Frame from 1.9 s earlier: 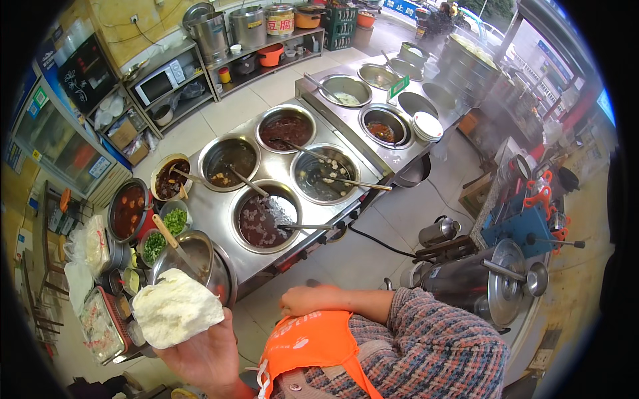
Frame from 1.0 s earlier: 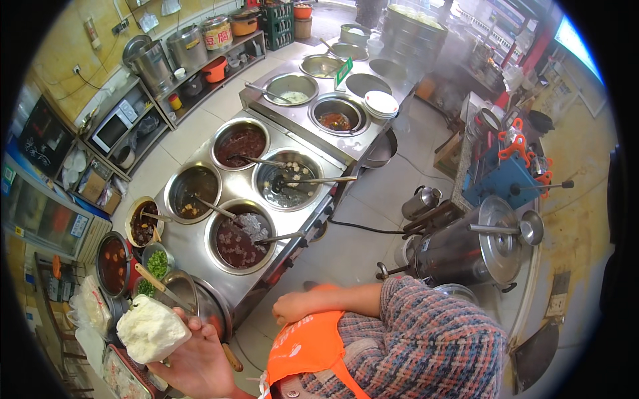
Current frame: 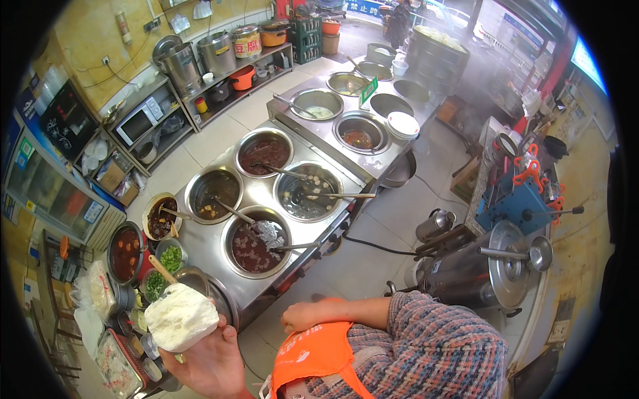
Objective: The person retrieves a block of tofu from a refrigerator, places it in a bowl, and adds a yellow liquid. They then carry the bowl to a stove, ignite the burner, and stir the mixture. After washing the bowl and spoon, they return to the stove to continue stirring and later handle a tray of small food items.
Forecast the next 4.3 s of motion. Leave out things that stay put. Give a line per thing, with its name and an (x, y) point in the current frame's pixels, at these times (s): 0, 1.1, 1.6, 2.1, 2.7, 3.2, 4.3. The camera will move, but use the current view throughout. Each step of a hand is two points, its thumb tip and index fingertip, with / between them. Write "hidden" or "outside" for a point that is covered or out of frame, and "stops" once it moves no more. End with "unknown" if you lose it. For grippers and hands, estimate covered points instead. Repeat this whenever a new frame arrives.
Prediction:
white steamed bun: (182, 318) (188, 330) (184, 324) (188, 307) (176, 309) (149, 377) hidden
left hand: (162, 348)/(169, 298) (168, 357)/(172, 310) (166, 354)/(170, 306) (179, 342)/(176, 298) (161, 337)/(170, 300) (163, 386)/(160, 338) unknown

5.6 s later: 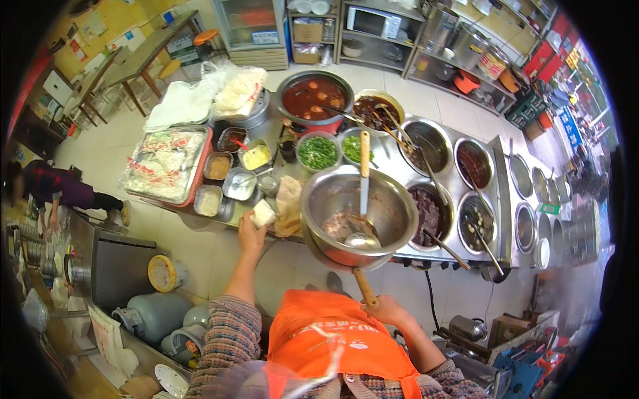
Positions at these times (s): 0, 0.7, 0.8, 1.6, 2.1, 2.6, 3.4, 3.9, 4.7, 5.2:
glass refrigerator door: (250, 22) (250, 22) (250, 22) (250, 22) (250, 22) (250, 22) (264, 4) (256, 31) (254, 51) (254, 51)
clear plastic tub for yellow porridge: hidden hidden hidden hidden hidden hidden (222, 7) (254, 43) (237, 47) (224, 48)
left hand: (267, 226)/(254, 213) (172, 254)/(165, 245) (156, 242)/(150, 235) (107, 193)/(107, 187) (135, 97)/(137, 92) (189, 30)/(190, 26) (214, 14)/(215, 17) (248, 40)/(248, 44) (230, 46)/(228, 45) (218, 47)/(218, 47)
right hand: (364, 309)/(364, 304) (210, 274)/(218, 271) (188, 260)/(195, 256) (104, 151)/(109, 151) (134, 114)/(137, 116) (166, 51)/(170, 52) (205, 19)/(216, 14) (216, 23)/(222, 29) (222, 55)/(224, 60) (253, 42)/(254, 45)

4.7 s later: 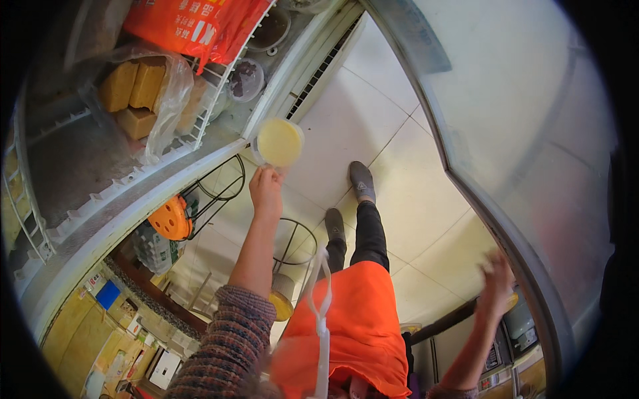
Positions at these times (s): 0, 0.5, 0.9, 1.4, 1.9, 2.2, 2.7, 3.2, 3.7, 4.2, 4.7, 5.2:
glass refrigerator door: (519, 140) (519, 140) (519, 140) (519, 140) (519, 140) (519, 140) (519, 140) (519, 140) (519, 140) hidden (101, 19) (101, 19)
clear plastic tub for yellow porridge: (279, 142) (274, 191) (281, 199) (297, 202) (304, 199) (308, 200) (301, 203) (298, 201) (310, 246) (329, 367) (514, 346) hidden
left hand: (271, 168)/(271, 176) (263, 210)/(266, 212) (272, 218)/(276, 210) (285, 217)/(289, 209) (294, 209)/(297, 202) (298, 209)/(302, 207) (289, 208)/(288, 212) (286, 209)/(285, 212) (296, 257)/(296, 260) (305, 387)/(311, 379) (504, 372)/(517, 350) unknown
right hand: (500, 265)/(499, 252) (263, 81)/(273, 80) (256, 82)/(264, 86) (252, 82)/(260, 85) (248, 85)/(257, 86) (248, 85)/(257, 86) (246, 88)/(252, 88) (246, 87)/(252, 88) (425, 226)/(428, 218) outside/(536, 358) (510, 359)/(511, 346) (575, 319)/(575, 309)

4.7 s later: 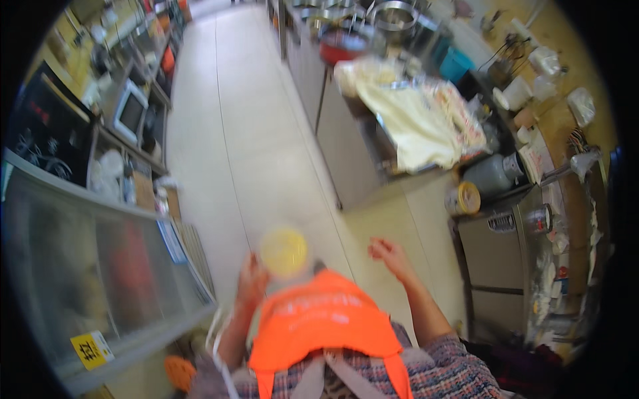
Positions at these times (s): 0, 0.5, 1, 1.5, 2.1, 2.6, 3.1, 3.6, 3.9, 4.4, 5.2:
clear plastic tub for yellow porridge: (283, 251) (306, 126) (267, 57) (243, 2) outside outside outside outside outside outside outside
left hand: (267, 266)/(263, 252) (288, 140)/(294, 139) (254, 67)/(258, 70) (234, 14)/(242, 13) outside outside outside outside outside outside outside
right hand: (374, 245)/(370, 240) (353, 161)/(344, 163) (284, 62)/(280, 64) (251, 7)/(248, 11) outside outside outside outside outside outside outside

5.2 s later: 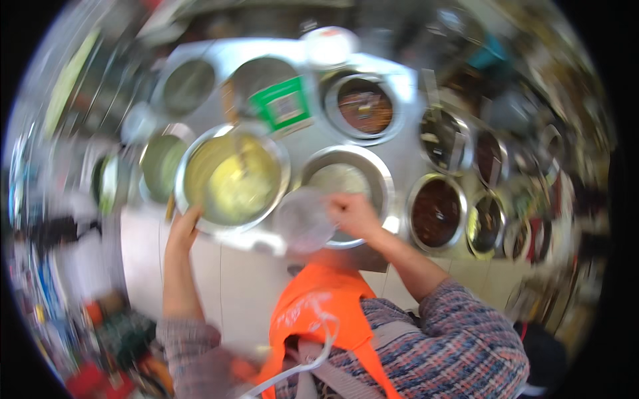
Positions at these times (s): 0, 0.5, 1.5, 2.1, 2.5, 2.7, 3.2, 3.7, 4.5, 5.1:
clear plastic tub for yellow porridge: (305, 219) (373, 300) (552, 239) (529, 138) (527, 148) (560, 160) (575, 286) (537, 329) (570, 290) (583, 271)
steel bowl of yellow porridge with ladle: (233, 180) (238, 223) (464, 242) (447, 219) (452, 222) (486, 202) (564, 205) (574, 234) (577, 232) (583, 233)
stacked steel bowls with ladles: (544, 154) (544, 154) (544, 154) (528, 140) (529, 140) (564, 156) (575, 284) (531, 328) (574, 283) (579, 272)
left hand: (198, 208)/(199, 202) (216, 266)/(216, 258) (450, 290)/(449, 283) (439, 272)/(439, 269) (446, 274)/(441, 272) (483, 246)/(478, 243) (564, 240)/(561, 236) (576, 246)/(576, 247) (579, 237)/(579, 237) (586, 233)/(585, 233)
right hand: (329, 212)/(321, 204) (387, 293)/(386, 294) (551, 251)/(550, 247) (528, 163)/(525, 164) (529, 164)/(527, 164) (560, 181)/(558, 179) (565, 301)/(564, 299) (523, 340)/(521, 341) (570, 290)/(570, 289) (577, 275)/(576, 276)

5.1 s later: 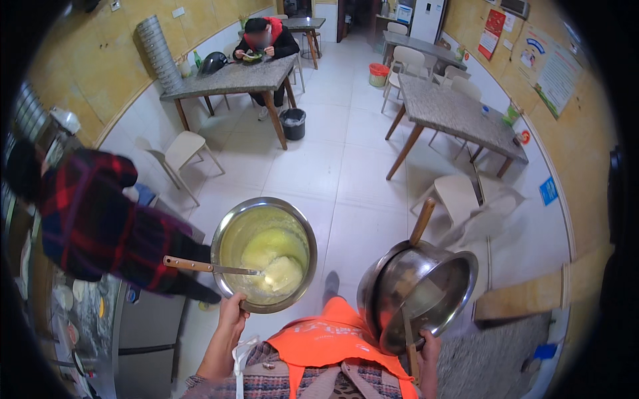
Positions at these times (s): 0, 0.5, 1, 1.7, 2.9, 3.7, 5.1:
clear plastic tub for yellow porridge: (423, 297) (423, 118) (410, 70) (379, 34) (336, 7) (297, 9) (302, 2)
steel bowl of yellow porridge with ladle: (264, 254) (301, 119) (338, 60) (338, 38) (313, 16) (289, 11) (285, 6)
stacked steel bowls with ladles: (418, 296) (410, 120) (404, 74) (378, 37) (336, 7) (296, 7) (302, 2)
left hand: (243, 294)/(244, 296) (286, 136)/(285, 140) (327, 61)/(325, 66) (329, 38)/(329, 40) (315, 16)/(314, 17) (290, 10)/(291, 11) (281, 6)/(281, 7)
right hand: (422, 332)/(425, 322) (424, 151)/(423, 153) (411, 88)/(411, 92) (383, 44)/(382, 46) (343, 12)/(343, 14) (302, 12)/(302, 13) (304, 5)/(305, 6)

